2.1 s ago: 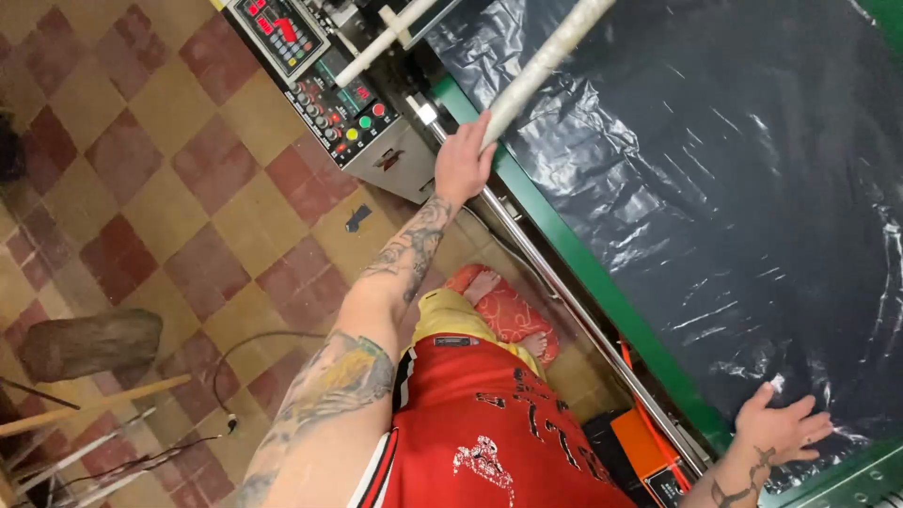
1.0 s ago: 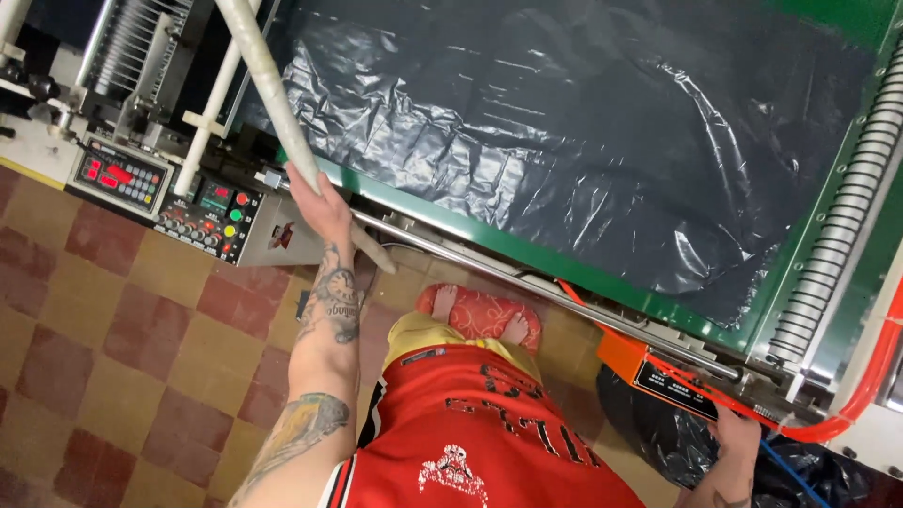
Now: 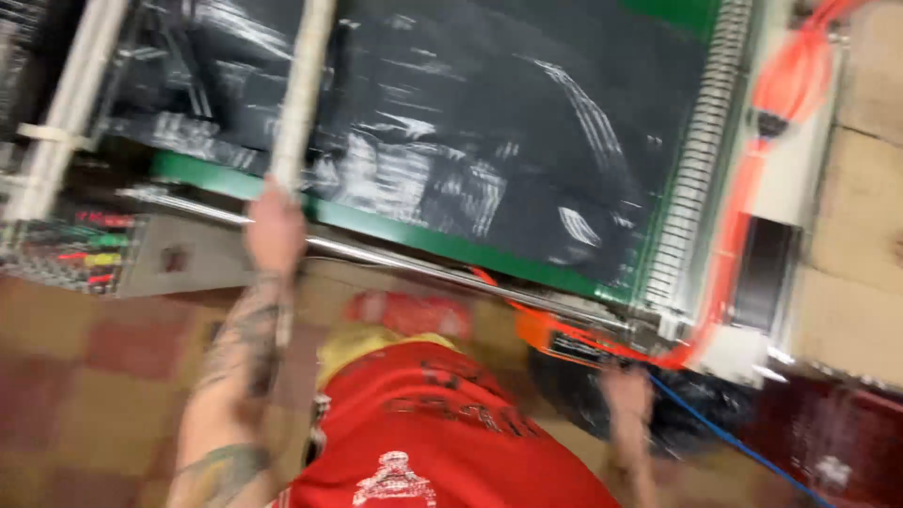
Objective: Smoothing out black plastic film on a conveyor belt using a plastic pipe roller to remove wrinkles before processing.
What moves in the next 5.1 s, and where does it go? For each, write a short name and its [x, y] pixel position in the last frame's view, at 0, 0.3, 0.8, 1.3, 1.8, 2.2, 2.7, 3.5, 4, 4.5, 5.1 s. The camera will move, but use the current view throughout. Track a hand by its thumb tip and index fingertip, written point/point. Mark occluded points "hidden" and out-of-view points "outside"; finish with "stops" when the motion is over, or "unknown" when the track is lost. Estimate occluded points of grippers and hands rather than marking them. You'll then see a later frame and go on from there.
white plastic-wrapped pipe: [299, 99] [255, 129] [194, 90] [186, 79] [182, 84] [185, 112] [201, 147] [224, 200] [195, 185] [192, 143] [188, 85]
black plastic film: [451, 120] [451, 120] [388, 105] [389, 110] [398, 126] [394, 141] [851, 252] stops
left hand: [292, 206]/[274, 184] [270, 211]/[240, 191] [232, 198]/[199, 182] [224, 196]/[190, 181] [226, 191]/[188, 179] [217, 193]/[183, 180] unknown
right hand: [610, 357]/[625, 368] [466, 248]/[464, 248] [418, 144]/[434, 139] [496, 102]/[489, 116] [616, 85]/[631, 78] [556, 106]/[562, 99] [497, 237]/[513, 228] [568, 356]/[596, 333] unknown

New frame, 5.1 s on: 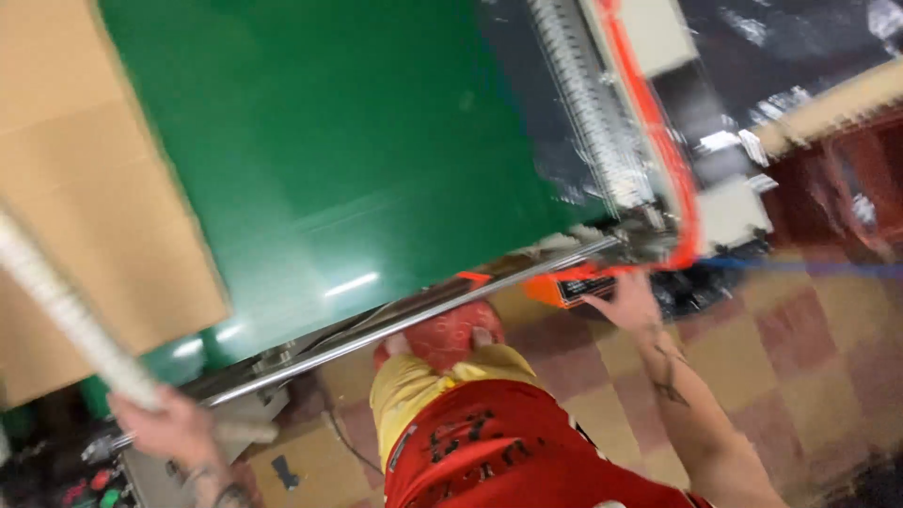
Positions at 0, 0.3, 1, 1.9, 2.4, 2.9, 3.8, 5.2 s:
white plastic-wrapped pipe: [59, 310] [41, 320] [97, 305] hidden hidden hidden [360, 221] [76, 339]
black plastic film: hidden hidden outside outside outside outside [332, 219] [296, 195]
left hand: [160, 382]/[116, 384] [155, 391]/[110, 399] [186, 368]/[141, 373] unknown
right hand: [582, 300]/[610, 271] [583, 304]/[605, 260] [586, 300]/[613, 259] [444, 306]/[429, 235] [341, 404]/[327, 382] [453, 420]/[398, 403] [585, 316]/[616, 288] [593, 309]/[630, 263]

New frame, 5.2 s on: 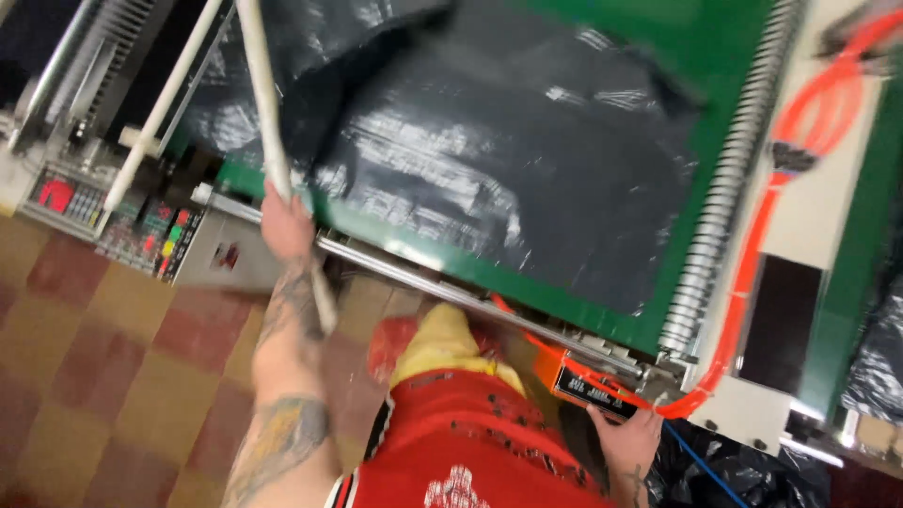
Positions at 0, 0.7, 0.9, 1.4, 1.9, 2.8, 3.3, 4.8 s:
white plastic-wrapped pipe: [269, 127] [552, 230] [525, 215] [287, 158] [369, 195] [384, 150] [257, 143] [244, 138]
black plastic film: [451, 141] [449, 129] [444, 135] [466, 164] [451, 132] [465, 150] stops
left hand: [296, 196]/[267, 181] [504, 291]/[506, 257] [465, 281]/[469, 248] [306, 203]/[278, 188] [374, 230]/[357, 205] [367, 230]/[352, 206] [287, 193]/[255, 177] [279, 193]/[246, 178]
right hand: [588, 406]/[650, 400] [588, 408]/[656, 393] [585, 406]/[653, 395] [587, 407]/[635, 408] [508, 285]/[522, 268] [526, 278]/[559, 262] [519, 285]/[550, 265] [561, 200]/[609, 188]

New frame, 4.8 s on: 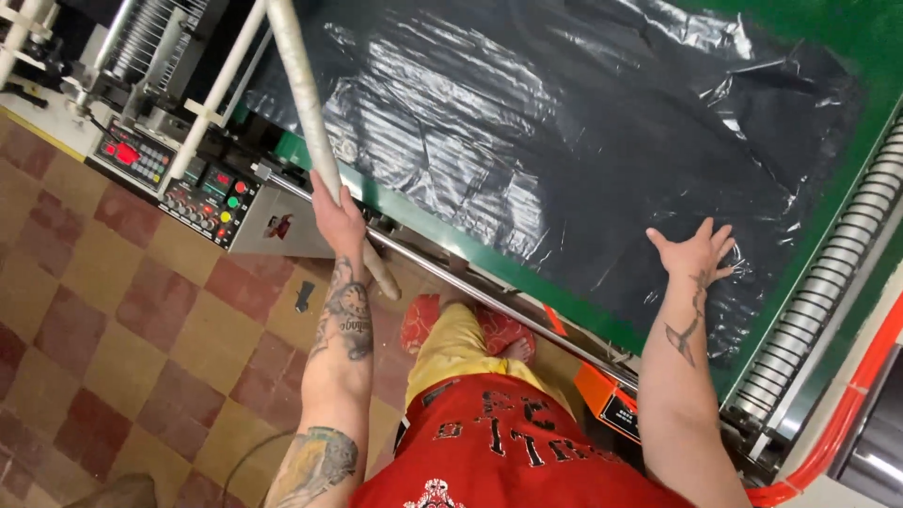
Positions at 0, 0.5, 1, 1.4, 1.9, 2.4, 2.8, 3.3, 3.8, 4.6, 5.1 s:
white plastic-wrapped pipe: [313, 124] [475, 227] [620, 262] [591, 236] [383, 112] [385, 89] [400, 107] [407, 100] [367, 110] [342, 219] [350, 117]
black plastic film: [550, 141] [534, 125] [534, 135] [538, 141] [541, 131] [509, 119] [512, 108] [504, 137] [529, 165] stops
left hand: [344, 184]/[312, 167] [470, 260]/[464, 229] [552, 313]/[563, 286] [518, 293]/[525, 266] [386, 211]/[366, 190] [385, 202]/[362, 182] [384, 196]/[366, 172] [393, 184]/[376, 166] [379, 186]/[356, 168] [344, 202]/[350, 213] [363, 175]/[338, 157]
right hand: [651, 228]/[710, 220] [658, 235]/[720, 229] [610, 422]/[615, 434] [669, 455]/[701, 450] [600, 302]/[606, 290] [818, 129]/[856, 125] [748, 90]/[787, 69] [737, 100]/[794, 84] [720, 103]/[745, 94] [641, 431]/[648, 426] [638, 434]/[661, 434]

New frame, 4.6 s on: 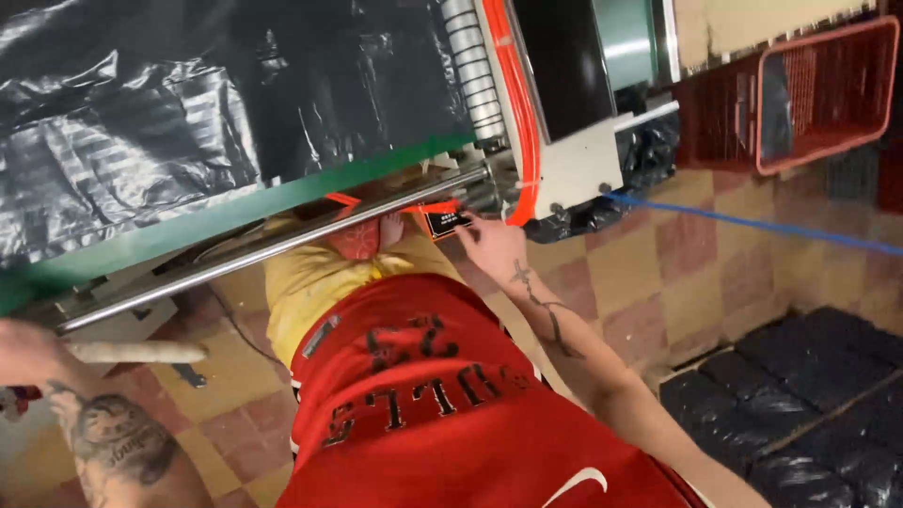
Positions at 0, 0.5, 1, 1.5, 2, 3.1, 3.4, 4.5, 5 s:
white plastic-wrapped pipe: [28, 346] outside outside [254, 127] [182, 130] outside outside [207, 138] outside
black plastic film: [198, 99] [198, 99] [198, 99] [51, 93] [32, 88] [76, 78] [76, 78] [54, 115] [52, 109]
left hand: [2, 331]/[25, 331] outside outside [287, 192]/[246, 154] [204, 249]/[164, 213] outside outside [243, 245]/[204, 221] outside
right hand: [458, 228]/[464, 215] [467, 226]/[483, 206] [365, 301]/[366, 269] [322, 240]/[330, 230] [296, 211]/[296, 184] [310, 180]/[336, 126] [311, 174]/[336, 125] [327, 162]/[342, 110] [301, 190]/[316, 121]

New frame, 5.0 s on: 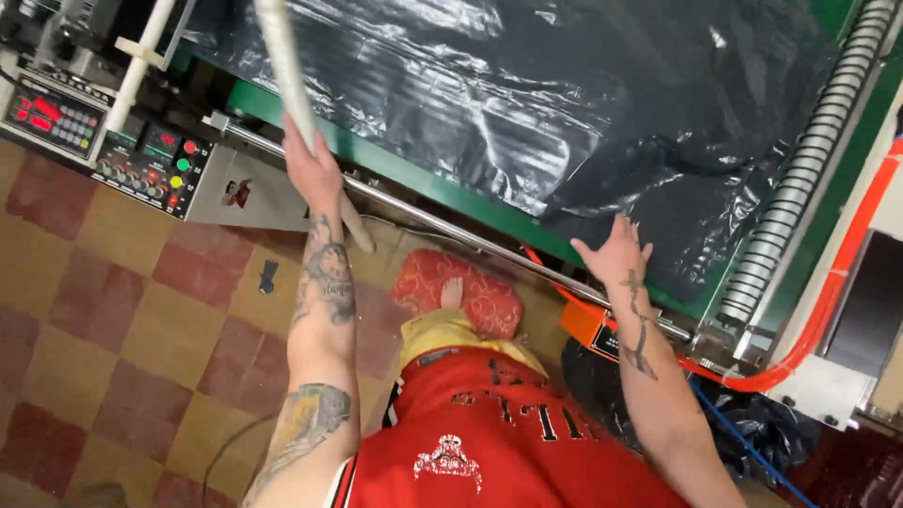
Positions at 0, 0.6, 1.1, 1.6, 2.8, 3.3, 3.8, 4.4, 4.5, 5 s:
white plastic-wrapped pipe: [289, 82] [543, 175] [504, 114] [257, 48] [534, 131] [285, 51] outside [529, 13] outside outside
black plastic film: [508, 99] [478, 50] [471, 69] [486, 71] [522, 60] outside stops
left hand: [319, 134]/[288, 115] [508, 229]/[508, 198] [445, 201]/[443, 171] [292, 115]/[259, 95] [475, 205]/[476, 174] [311, 115]/[280, 94] [457, 151]/[489, 122] [375, 132]/[365, 150] [377, 130]/[367, 151] [384, 141]/[378, 151]
right hand: [575, 240]/[619, 213] [582, 227]/[616, 213] [641, 219]/[639, 229] [596, 222]/[625, 218] [622, 241]/[625, 241] [637, 218]/[620, 235] [492, 148]/[505, 109] [539, 169]/[540, 130] [518, 166]/[535, 107] [485, 167]/[522, 109]

